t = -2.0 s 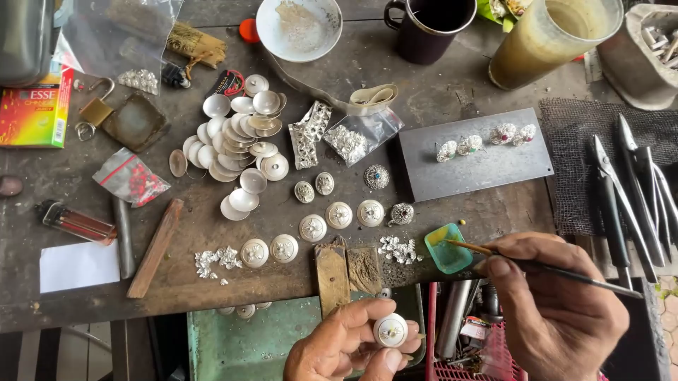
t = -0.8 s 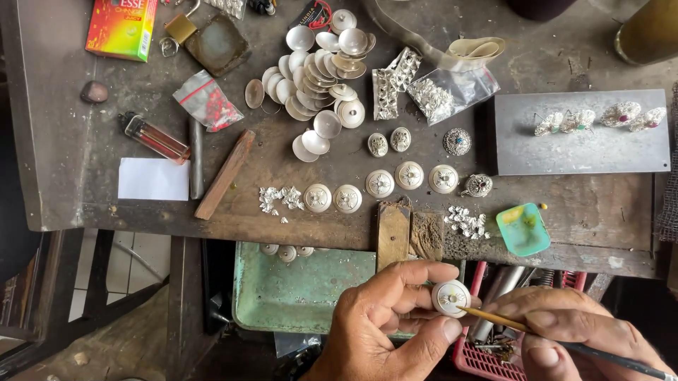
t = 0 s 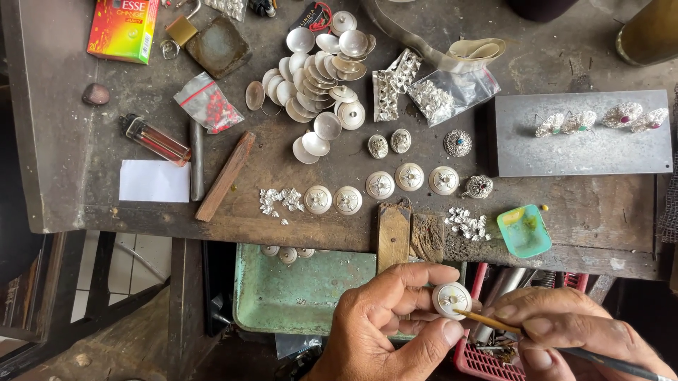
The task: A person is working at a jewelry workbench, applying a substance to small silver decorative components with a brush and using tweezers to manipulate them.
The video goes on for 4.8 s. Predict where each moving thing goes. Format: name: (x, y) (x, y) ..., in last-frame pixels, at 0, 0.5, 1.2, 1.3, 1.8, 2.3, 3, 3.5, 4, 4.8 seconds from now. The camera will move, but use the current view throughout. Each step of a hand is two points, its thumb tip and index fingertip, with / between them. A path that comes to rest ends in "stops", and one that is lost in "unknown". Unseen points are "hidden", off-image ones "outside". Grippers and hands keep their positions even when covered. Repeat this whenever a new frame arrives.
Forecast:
thin brush with black handle: (564, 347) (569, 346) (520, 337) (520, 337) (502, 333) (502, 333) (501, 335) (511, 337) (571, 344) (558, 370)
right hand: (530, 343)/(527, 350) (544, 349)/(543, 346) (512, 352)/(504, 323) (515, 350)/(508, 332) (529, 340)/(482, 325) (527, 342)/(486, 323) (526, 340)/(485, 324) (518, 365)/(517, 341) (559, 347)/(561, 326) (524, 355)/(517, 348)

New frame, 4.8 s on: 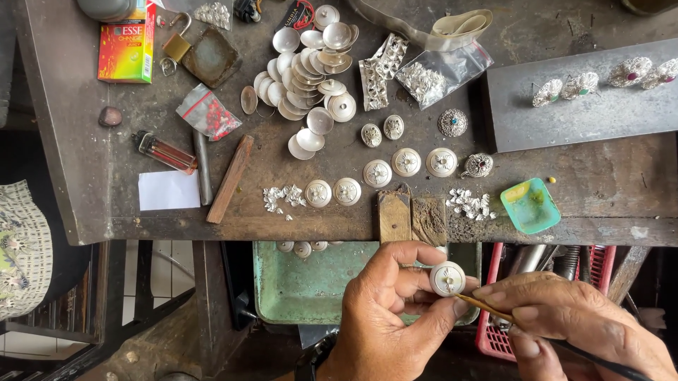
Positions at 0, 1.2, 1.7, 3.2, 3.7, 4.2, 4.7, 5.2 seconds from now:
round silver domed ornament: (447, 279) (447, 281) (440, 279) (441, 277) (444, 283) (449, 285) (435, 278) (431, 280)
thin brush with black handle: (556, 341) (567, 287) outside (635, 233) (567, 297) (575, 300) (585, 302) outside
long metal tweezers: hidden hidden outside (609, 283) (567, 287) (569, 283) (576, 276) (677, 197)
left hand: (467, 303)/(445, 261) (466, 307)/(442, 261) (459, 296)/(438, 254) (460, 299)/(445, 259) (463, 307)/(444, 264) (468, 309)/(450, 268) (460, 300)/(431, 262) (461, 293)/(435, 260)
right hand: (522, 328)/(514, 321) (527, 295)/(530, 280) outside (626, 301)/(626, 263) (515, 303)/(528, 277) (521, 301)/(532, 280) (531, 294)/(537, 273) outside

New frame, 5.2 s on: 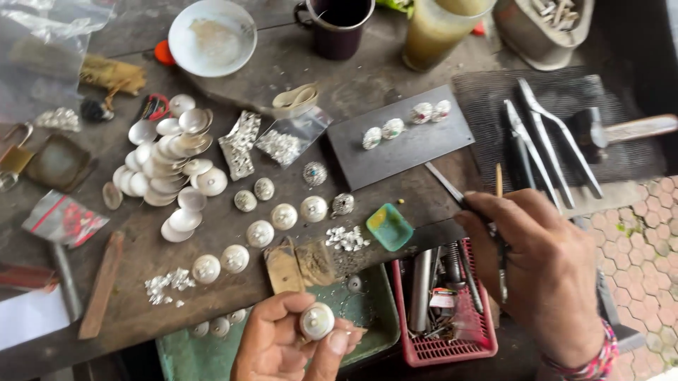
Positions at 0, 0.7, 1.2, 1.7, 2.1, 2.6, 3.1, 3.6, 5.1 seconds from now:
round silver domed ornament: (317, 321) (312, 320) (261, 328) (215, 338) (214, 337) (220, 335) (227, 327) (300, 322) (324, 328)
thin brush with black handle: (500, 233) (566, 197) (467, 249) (398, 285) (390, 290) (402, 282) (390, 286) (547, 213) (432, 302)
long metal tweezers: (461, 199) (441, 209) (441, 209) (441, 209) (441, 209) (441, 209) (441, 209) (441, 209) (409, 301)
metal snips with dark handle: (527, 148) (527, 148) (428, 251) (358, 324) (347, 332) (369, 320) (353, 330) (525, 148) hidden
left hand: (343, 323)/(319, 300) (334, 326)/(308, 303) (285, 337)/(258, 309) (235, 350)/(217, 319) (233, 353)/(216, 320) (239, 350)/(223, 317) (249, 341)/(225, 312) (323, 331)/(301, 308) (343, 346)/(324, 309)
right hand: (476, 214)/(477, 190) (520, 181)/(542, 186) (541, 292)/(527, 276) (382, 347)/(394, 338) (377, 362)/(384, 345) (387, 352)/(400, 339) (373, 349)/(379, 339) (516, 173)/(547, 178) (391, 325)/(402, 303)

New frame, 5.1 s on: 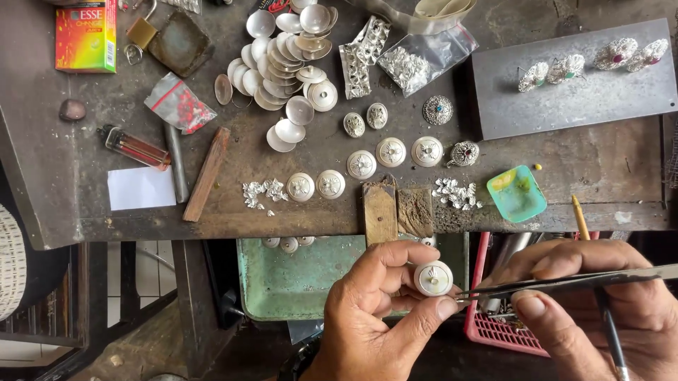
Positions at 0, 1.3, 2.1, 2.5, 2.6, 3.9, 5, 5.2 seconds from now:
thin brush with black handle: (601, 291) (566, 284) (575, 283) (580, 289) (582, 288) (590, 266) (590, 264) (611, 260)
long metal tweezers: (572, 282) (535, 269) (548, 272) (543, 298) (543, 297) (529, 301) (532, 301) (540, 306)
right hand: (525, 300)/(549, 281) (511, 284)/(521, 275) (515, 288)/(536, 269) (504, 301)/(530, 293) (502, 298)/(525, 301) (503, 301)/(541, 296) (504, 300)/(543, 298) (524, 306)/(557, 305)

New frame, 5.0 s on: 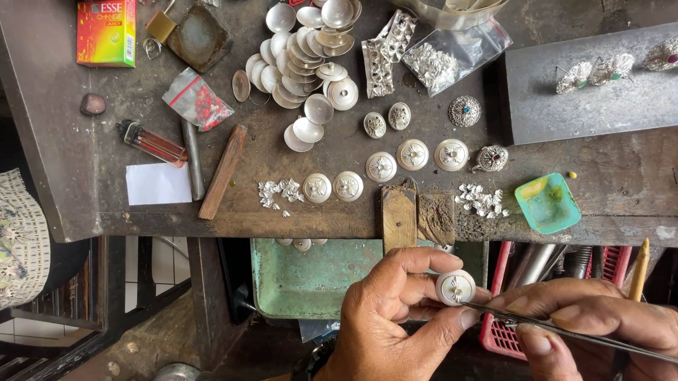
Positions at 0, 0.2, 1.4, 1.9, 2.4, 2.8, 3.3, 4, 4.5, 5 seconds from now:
round silver domed ornament: (456, 288) (456, 291) (450, 279) (449, 276) (447, 276) (447, 276) (449, 277) (448, 275) (436, 280) (441, 281)
thin brush with black handle: (635, 291) (659, 287) (648, 270) (640, 273) (645, 270) (647, 267) (635, 263) outside (670, 307) (618, 311)
long metal tweezers: (572, 333) (578, 337) (609, 276) (605, 274) (611, 269) (615, 264) (607, 252) (634, 310) (576, 349) (596, 310)
left hand: (476, 313)/(456, 268) (476, 315)/(459, 270) (466, 302)/(455, 253) (464, 297)/(449, 257) (462, 295)/(447, 256) (463, 294)/(448, 254) (464, 294)/(448, 256) (464, 296)/(449, 252) (452, 309)/(438, 256) (456, 309)/(440, 260)
right hand: (534, 322)/(577, 323) (555, 330)/(592, 331) (562, 253)/(564, 240) (548, 238)/(558, 240) (542, 240)/(565, 238) (543, 239)/(569, 230) (548, 232)/(570, 221) (624, 282)/(612, 290) (554, 342)/(545, 334) (556, 316)/(568, 306)

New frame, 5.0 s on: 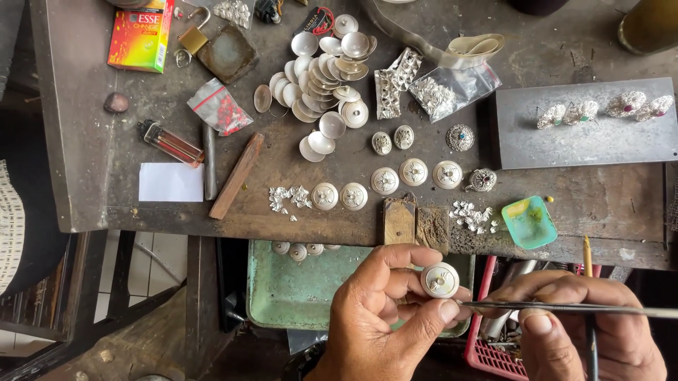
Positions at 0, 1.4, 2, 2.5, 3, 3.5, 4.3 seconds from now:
round silver domed ornament: (440, 280) (456, 287) (457, 289) (458, 290) (458, 283) (452, 282) (451, 280)
thin brush with black handle: (590, 309) (576, 303) (590, 307) (592, 310) (650, 288) (596, 262) (572, 264)
long metal tweezers: (572, 308) (554, 276) (574, 302) (573, 310) (635, 289) (547, 273) (523, 265)
left hand: (453, 305)/(439, 262) (453, 311)/(458, 261) (454, 313)/(460, 261) (455, 314)/(461, 261) (461, 305)/(462, 257) (459, 303)/(456, 257) (459, 307)/(450, 257)
right hand: (539, 313)/(549, 306) (528, 292)/(526, 281) (535, 307)/(549, 300) (534, 309)/(540, 323) (566, 269)/(568, 261) (519, 259)/(526, 249) (509, 282)/(502, 245)

